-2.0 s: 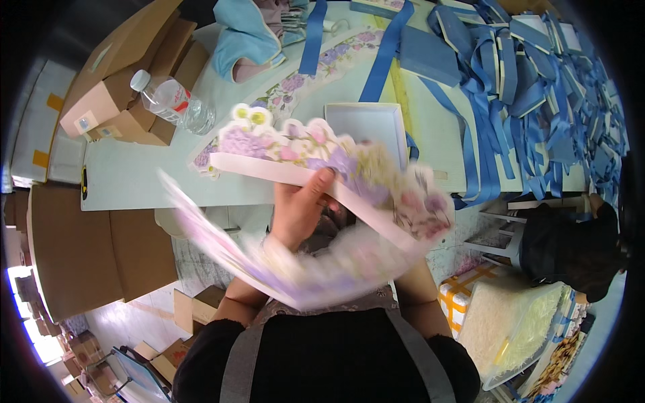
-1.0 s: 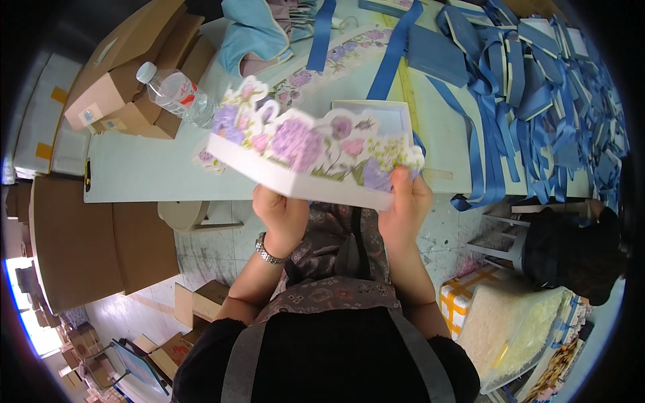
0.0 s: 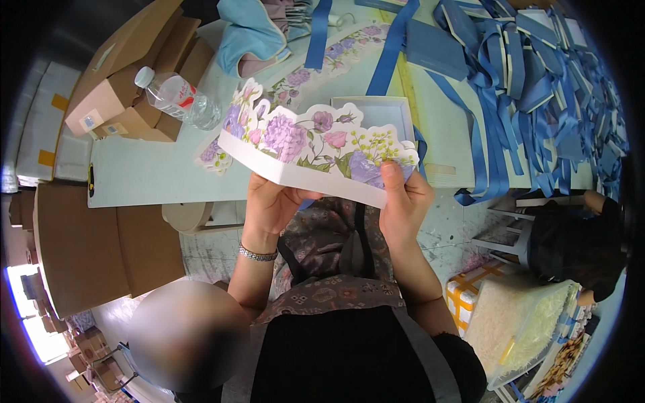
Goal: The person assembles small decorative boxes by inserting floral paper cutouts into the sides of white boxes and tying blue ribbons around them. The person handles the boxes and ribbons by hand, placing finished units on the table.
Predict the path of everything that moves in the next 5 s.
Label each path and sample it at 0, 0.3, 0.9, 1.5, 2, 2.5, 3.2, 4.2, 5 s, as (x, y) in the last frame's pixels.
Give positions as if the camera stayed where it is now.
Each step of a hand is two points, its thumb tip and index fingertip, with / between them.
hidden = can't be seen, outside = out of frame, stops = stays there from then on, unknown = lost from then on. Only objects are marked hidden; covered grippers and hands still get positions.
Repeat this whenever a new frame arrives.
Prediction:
floral paper cutout strip: (292, 149) (275, 188) (375, 192) (420, 167) (415, 149) (389, 112) (384, 113) (417, 149) (408, 164)
blue and white box with ribbons: (376, 119) (376, 119) (376, 119) (376, 119) (376, 119) (376, 119) (376, 119) (376, 119) (356, 163)
left hand: (277, 169)/(292, 146) (298, 176)/(287, 143) (316, 116)/(300, 86) (362, 171)/(349, 156) (358, 173)/(342, 160) (346, 181)/(341, 173) (359, 184)/(351, 174) (353, 192)/(344, 186) (349, 205)/(352, 192)
right hand: (386, 164)/(376, 161) (361, 207)/(370, 173) (470, 211)/(477, 202) (469, 131)/(464, 106) (446, 129)/(451, 100) (415, 135)/(407, 124) (410, 150)/(412, 124) (418, 117)/(417, 104) (378, 114)/(375, 112)

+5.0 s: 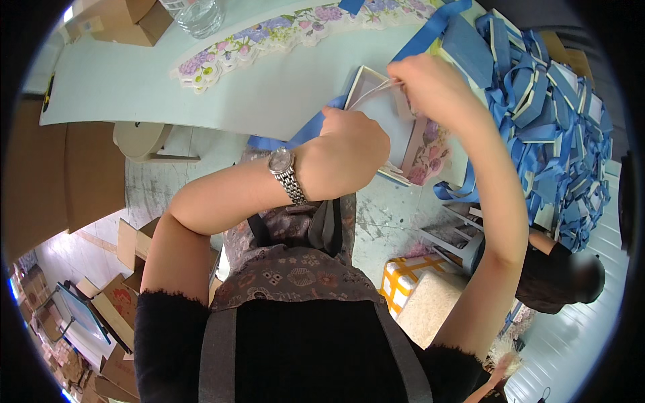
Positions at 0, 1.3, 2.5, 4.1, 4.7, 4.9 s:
floral paper cutout strip: (423, 146) (426, 135) (424, 129) (459, 2) (465, 18) (451, 17)
blue and white box with ribbons: (388, 126) (396, 124) (388, 114) (432, 139) stops
left hand: (346, 167)/(351, 153) (377, 164)/(380, 140) (357, 148)/(360, 148) (394, 26)/outside (464, 7)/outside unknown
right hand: (408, 84)/(406, 81) (412, 97)/(409, 81) (407, 74)/(419, 76) (460, 63)/(485, 36) (490, 37)/(503, 27) (558, 28)/(538, 22)

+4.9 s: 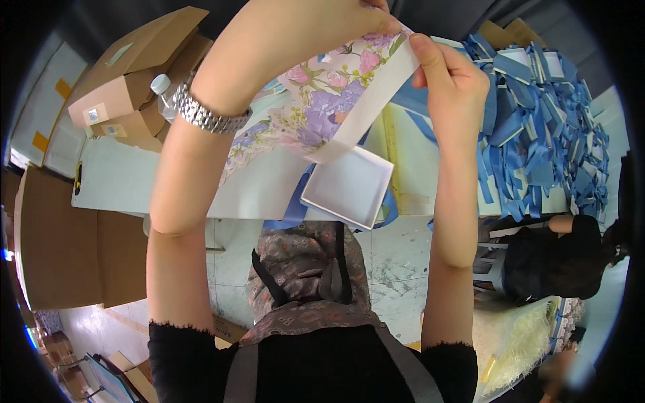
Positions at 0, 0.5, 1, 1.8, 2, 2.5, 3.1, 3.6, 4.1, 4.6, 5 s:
floral paper cutout strip: (333, 101) (407, 80) (300, 115) (340, 113) (383, 171) (342, 250) (373, 250) (375, 230) (372, 228) (384, 215) (373, 212)
left hand: (395, 29)/(371, 24) outside (214, 90)/(247, 63) (316, 105)/(321, 48) (370, 175)/(395, 153) (344, 158)/(334, 122) (315, 165)/(309, 158) (316, 161)/(326, 134) (310, 179)/(330, 145) (317, 177)/(320, 156) (320, 173)/(318, 146)
right hand: (414, 42)/(405, 49) (455, 85)/(437, 72) (329, 170)/(362, 64) (385, 156)/(423, 68) (414, 176)/(456, 136) (414, 224)/(411, 225) (444, 183)/(449, 166) (433, 151)/(432, 128) (401, 183)/(418, 159) (398, 181)/(386, 192) (385, 212)/(401, 228)

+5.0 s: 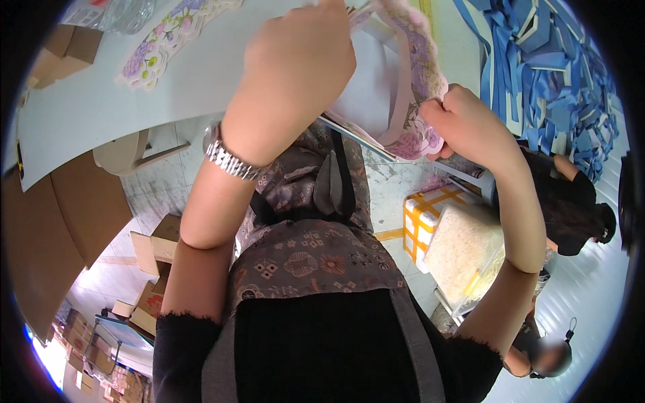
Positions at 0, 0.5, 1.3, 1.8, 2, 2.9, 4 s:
floral paper cutout strip: (415, 106) (414, 98) (434, 37) (445, 42) (428, 33) (441, 57) (384, 51)
blue and white box with ribbons: (365, 91) (353, 76) (372, 60) (374, 53) (371, 52) (382, 50) (369, 58)
left hand: (332, 33)/outside (363, 142)/(369, 139) (407, 115)/(415, 100) (421, 113)/(421, 104) (417, 114)/(428, 93) (412, 116)/(421, 101) outside
right hand: (426, 106)/(442, 132) (410, 125)/(427, 159) (436, 61)/(445, 70) (440, 16)/(440, 16) (430, 20)/(431, 15) outside (409, 14)/(404, 11)

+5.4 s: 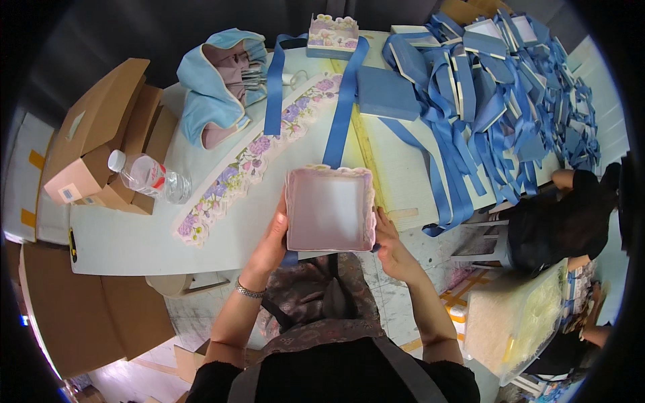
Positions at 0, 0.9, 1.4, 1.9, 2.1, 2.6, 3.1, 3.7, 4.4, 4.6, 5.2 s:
floral paper cutout strip: (331, 205) (395, 37) (384, 32) (309, 48) (314, 52) stops
blue and white box with ribbons: (330, 213) (372, 43) (373, 44) (310, 64) (316, 69) stops
ribboned box with floral border: (333, 38) (331, 30) (280, 58) (253, 63) (249, 69) stops
blue and white box with ribbons: (387, 93) (387, 93) (387, 93) (387, 93) (383, 93) (415, 75) (232, 263) (303, 222) (317, 195) (311, 205) (311, 205)
floral paper cutout strip: (257, 153) (257, 153) (257, 153) (257, 153) (257, 153) (257, 153) (257, 153) (246, 159) (235, 162) (225, 172) (302, 169)
floral paper cutout strip: hidden hidden hidden hidden hidden hidden hidden hidden (232, 168) (219, 182) (240, 198)
light blue folded umbrella: (222, 86) (222, 86) (201, 80) (185, 97) stops
left hand: (276, 212)/(293, 186) (312, 41)/(314, 22) (263, 79)/(266, 67) (238, 79)/(247, 62) (287, 125)/(297, 92) (353, 189)/(342, 152) (195, 274)/(180, 259) (244, 173)/(220, 172) (224, 164)/(211, 158) (199, 170)/(199, 170) (203, 150)/(214, 136)
right hand: (372, 248)/(371, 213) (422, 79)/(399, 71) (410, 63)/(394, 62) (331, 58)/(344, 55) (373, 106)/(382, 73) (438, 94)/(433, 92) (319, 316)/(299, 305) (291, 234)/(292, 195) (307, 211)/(308, 179) (284, 206)/(278, 184) (322, 187)/(318, 187)

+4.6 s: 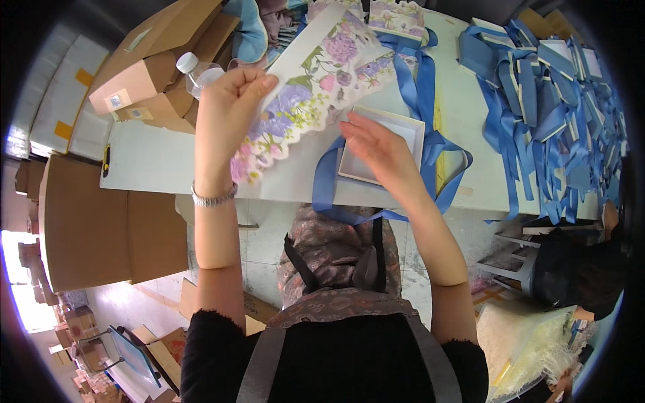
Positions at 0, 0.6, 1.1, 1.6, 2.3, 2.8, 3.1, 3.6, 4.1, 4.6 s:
floral paper cutout strip: (300, 96) (377, 115) (398, 142) (383, 153) (370, 219) (374, 173) (395, 180) (373, 202) (347, 197) (351, 190)
floral paper cutout strip: (298, 96) (317, 115) (257, 160) stops
left hand: (276, 84)/(275, 87) (285, 67)/(295, 60) (324, 68)/(312, 44) (368, 134)/(328, 72) (301, 228)/(300, 226) (309, 165)/(246, 116) (384, 218)/(362, 142) (367, 203)/(356, 187) (305, 126)/(301, 128) (273, 88)/(255, 65)
right hand: (355, 140)/(350, 122) (401, 127)/(393, 129) (428, 184)/(420, 168) (415, 193)/(409, 173) (441, 204)/(440, 188) (414, 234)/(416, 211) (410, 228)/(404, 211) (380, 208)/(390, 186) (383, 213)/(389, 190) (388, 214)/(381, 193)

